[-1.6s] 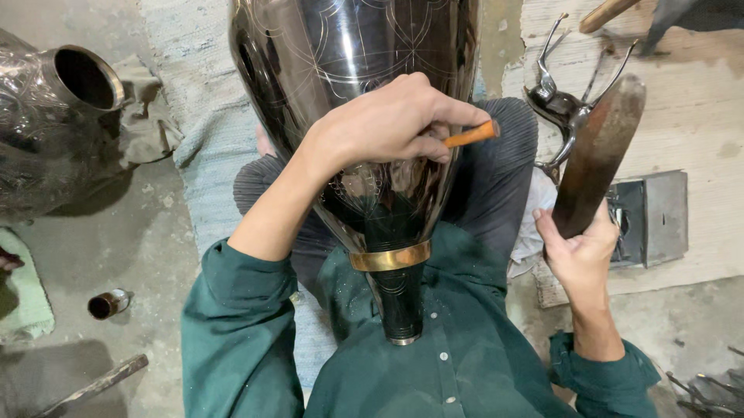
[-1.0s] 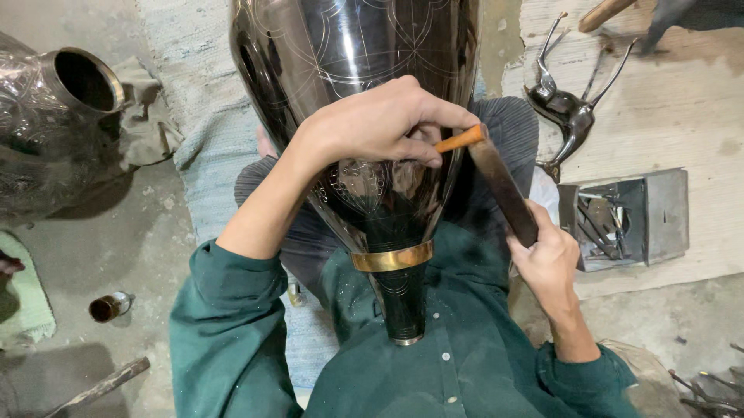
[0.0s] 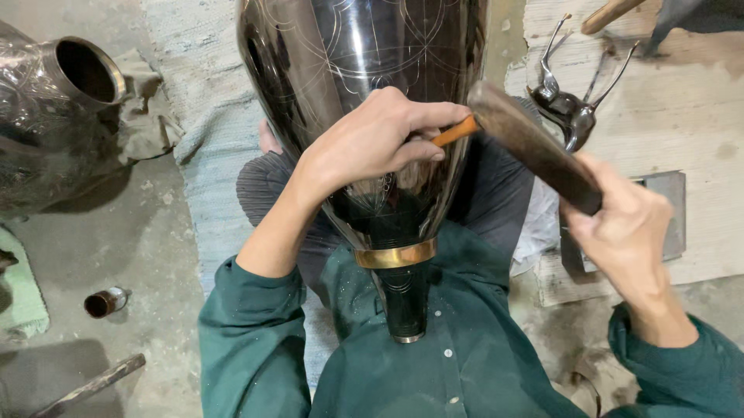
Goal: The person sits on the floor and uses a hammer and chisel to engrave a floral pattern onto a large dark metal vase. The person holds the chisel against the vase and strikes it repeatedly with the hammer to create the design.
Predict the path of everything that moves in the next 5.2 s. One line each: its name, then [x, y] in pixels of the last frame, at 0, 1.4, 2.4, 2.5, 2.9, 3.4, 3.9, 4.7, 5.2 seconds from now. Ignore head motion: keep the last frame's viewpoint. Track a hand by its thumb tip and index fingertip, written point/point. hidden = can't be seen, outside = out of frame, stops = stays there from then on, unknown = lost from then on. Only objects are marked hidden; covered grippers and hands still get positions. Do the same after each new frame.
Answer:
orange-handled chisel: [453, 132] [437, 145] [465, 152] [466, 155] [464, 165] [463, 140] [429, 124] [450, 144] [461, 172]
flat wooden mallet: [542, 153] [536, 157] [562, 180] [559, 201] [541, 208] [532, 209] [522, 157] [595, 164] [528, 212]
left hand: [444, 154]/[472, 108] [431, 160]/[447, 119] [447, 165]/[487, 133] [446, 164]/[489, 137] [441, 183]/[487, 153] [447, 158]/[485, 119] [432, 150]/[437, 99] [439, 166]/[463, 119] [438, 184]/[478, 158]
right hand: [567, 187]/[582, 163] [578, 187]/[589, 156] [545, 216]/[563, 201] [539, 223]/[560, 208] [531, 234]/[554, 216] [531, 237]/[550, 211] [558, 189]/[557, 157] [563, 210]/[580, 187] [520, 236]/[541, 211]

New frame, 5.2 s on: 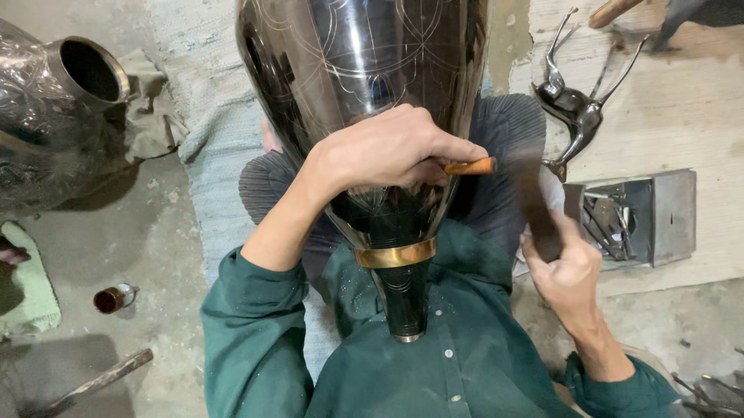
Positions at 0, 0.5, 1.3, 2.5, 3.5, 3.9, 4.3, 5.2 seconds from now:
orange-handled chisel: [467, 168] [458, 144] [405, 137] [391, 142] [457, 135] [454, 139] [456, 146] [407, 141]
flat wooden mallet: [536, 209] [571, 189] [539, 119] [518, 121] [577, 163] [532, 169] [593, 160] [521, 93]
left hand: [444, 181]/[485, 154] [436, 160]/[472, 125] [414, 150]/[402, 111] [405, 150]/[387, 125] [447, 158]/[469, 112] [445, 161]/[467, 116] [446, 167]/[468, 123] [419, 157]/[410, 129]
right hand: [528, 233]/[549, 209] [528, 218]/[550, 197] [620, 136]/[600, 85] [629, 140]/[604, 92] [571, 195]/[595, 168] [562, 210]/[565, 176] [551, 201]/[568, 181] [599, 147]/[584, 94]

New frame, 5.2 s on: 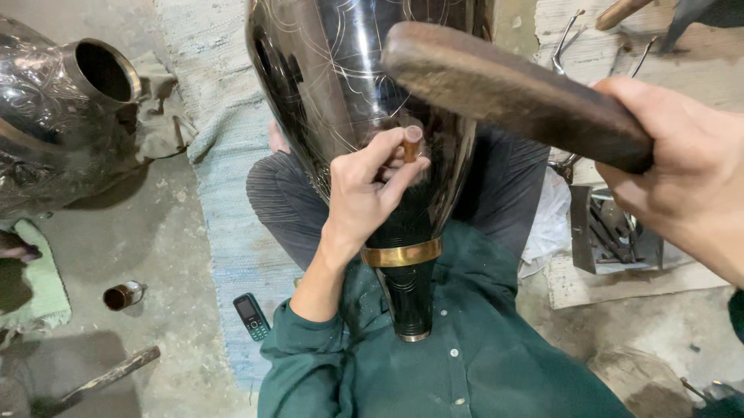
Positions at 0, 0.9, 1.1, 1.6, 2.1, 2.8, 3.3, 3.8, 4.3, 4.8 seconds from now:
orange-handled chisel: [412, 146] [411, 145] [420, 140] [440, 143] [473, 173] [419, 155] [449, 157] [479, 188] [485, 179] [487, 201]
flat wooden mallet: [525, 99] [536, 121] [533, 131] [576, 116] [542, 210] [521, 156] [564, 140] [545, 226] [529, 218] [547, 243]
left hand: [423, 162]/[414, 134] [426, 159]/[418, 126] [427, 160]/[422, 120] [440, 167]/[445, 123] [450, 189]/[485, 161] [431, 170]/[422, 137] [450, 178]/[451, 146] [459, 203]/[494, 173] [466, 196]/[501, 169] [457, 211]/[503, 191]
right hand: [605, 153]/[589, 101] [615, 170]/[602, 115] [589, 173]/[584, 124] [588, 173]/[601, 114] [545, 240]/[563, 220] [567, 191]/[562, 151] [610, 191]/[609, 140] [547, 245]/[564, 233] [518, 252]/[537, 228] [526, 247]/[546, 238]

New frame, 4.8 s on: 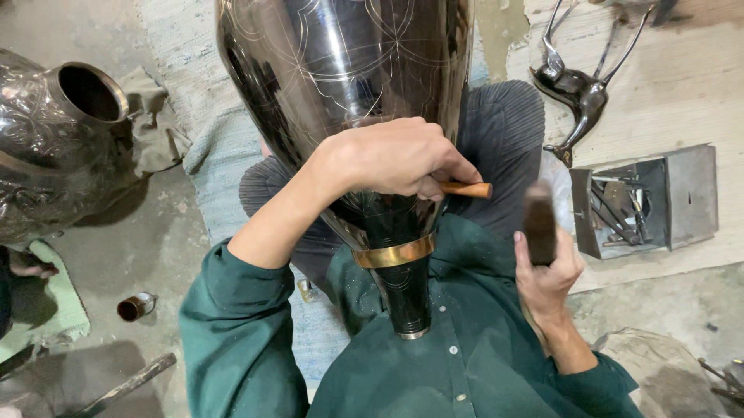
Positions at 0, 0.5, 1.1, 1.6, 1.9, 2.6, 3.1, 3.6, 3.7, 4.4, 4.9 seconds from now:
orange-handled chisel: [465, 189] [441, 158] [393, 157] [382, 146] [384, 151] [387, 152] [393, 159] [443, 175] [452, 184] [412, 162] [419, 169]
flat wooden mallet: [539, 226] [578, 157] [483, 100] [493, 116] [506, 78] [495, 124] [505, 97] [656, 192] [527, 197] [521, 158] [517, 162]
left hand: [435, 202]/[480, 178] [430, 178]/[448, 142] [402, 170]/[388, 159] [395, 160]/[377, 135] [396, 162]/[383, 137] [399, 166]/[385, 137] [404, 171]/[391, 150] [430, 188]/[455, 160] [435, 193]/[467, 167] [416, 180]/[416, 147] [423, 184]/[422, 161]
right hand: [518, 232]/[538, 221] [551, 195]/[574, 173] [565, 148]/[551, 91] [567, 150]/[550, 99] [566, 139]/[552, 87] [555, 154]/[542, 104] [569, 145]/[560, 99] [573, 180]/[616, 146] [534, 203]/[557, 188] [558, 185]/[561, 155] [568, 190]/[566, 147]

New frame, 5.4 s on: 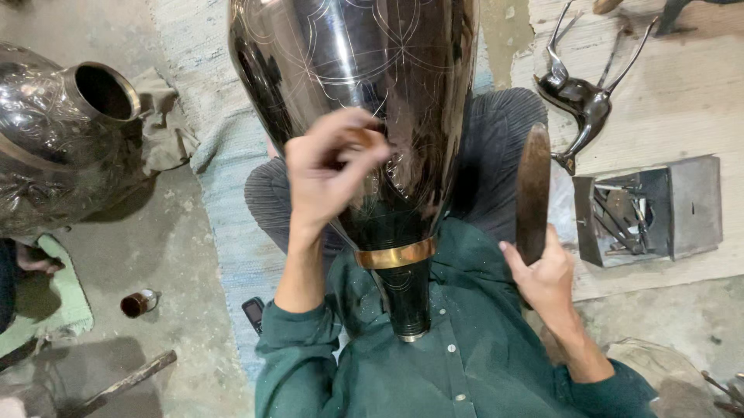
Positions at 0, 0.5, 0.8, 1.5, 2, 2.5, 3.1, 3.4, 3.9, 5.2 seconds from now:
orange-handled chisel: [365, 138] [245, 125] [249, 117] [262, 156] [242, 157] [368, 111] [425, 128] [430, 139] [424, 135] [356, 174]
flat wooden mallet: [532, 197] [477, 273] [477, 273] [477, 273] [480, 274] [524, 197] [502, 160] [565, 137] [562, 111] [445, 125]
large dark metal vase with brass band: [365, 121] [360, 117] [356, 115] [361, 117] [346, 130] stops
left hand: [384, 142]/[377, 114] [252, 113]/[252, 102] [247, 110]/[249, 91] [269, 155]/[260, 141] [255, 158]/[248, 148] [388, 136]/[375, 82] [421, 155]/[440, 95] [422, 166]/[445, 116] [421, 159]/[436, 108] [383, 155]/[365, 151]
right hand: [498, 237]/[528, 214] [479, 129]/[489, 106] [477, 93]/[437, 82] [454, 211]/[467, 184] [446, 230]/[471, 188] [525, 205]/[519, 179] [515, 198]/[529, 171] [544, 171]/[574, 142] [558, 150]/[580, 100] [583, 115]/[522, 64]

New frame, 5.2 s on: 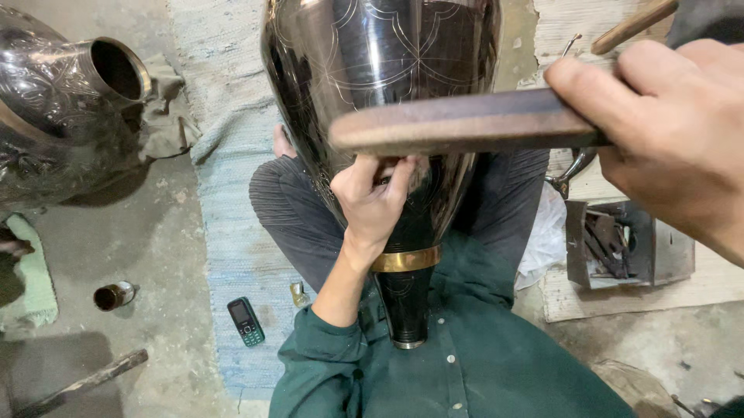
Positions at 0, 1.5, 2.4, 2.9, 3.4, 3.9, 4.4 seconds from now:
orange-handled chisel: [385, 168] [472, 139] [469, 144] [379, 156] [397, 141] [439, 143] [426, 135]
flat wooden mallet: [482, 124] [505, 191] [535, 174] [511, 146] [488, 105] [540, 137] [545, 110]
left hand: [412, 152]/[396, 147] [457, 161]/[492, 117] [457, 163]/[487, 122] [404, 155]/[374, 141] [414, 155]/[396, 136] [441, 161]/[445, 124] [435, 162]/[425, 130]
right hand: [604, 123]/[560, 73] [514, 228]/[526, 187] [544, 211]/[562, 173] [552, 183]/[537, 127] [588, 125]/[553, 73] [602, 169]/[583, 111] [590, 155]/[593, 94]

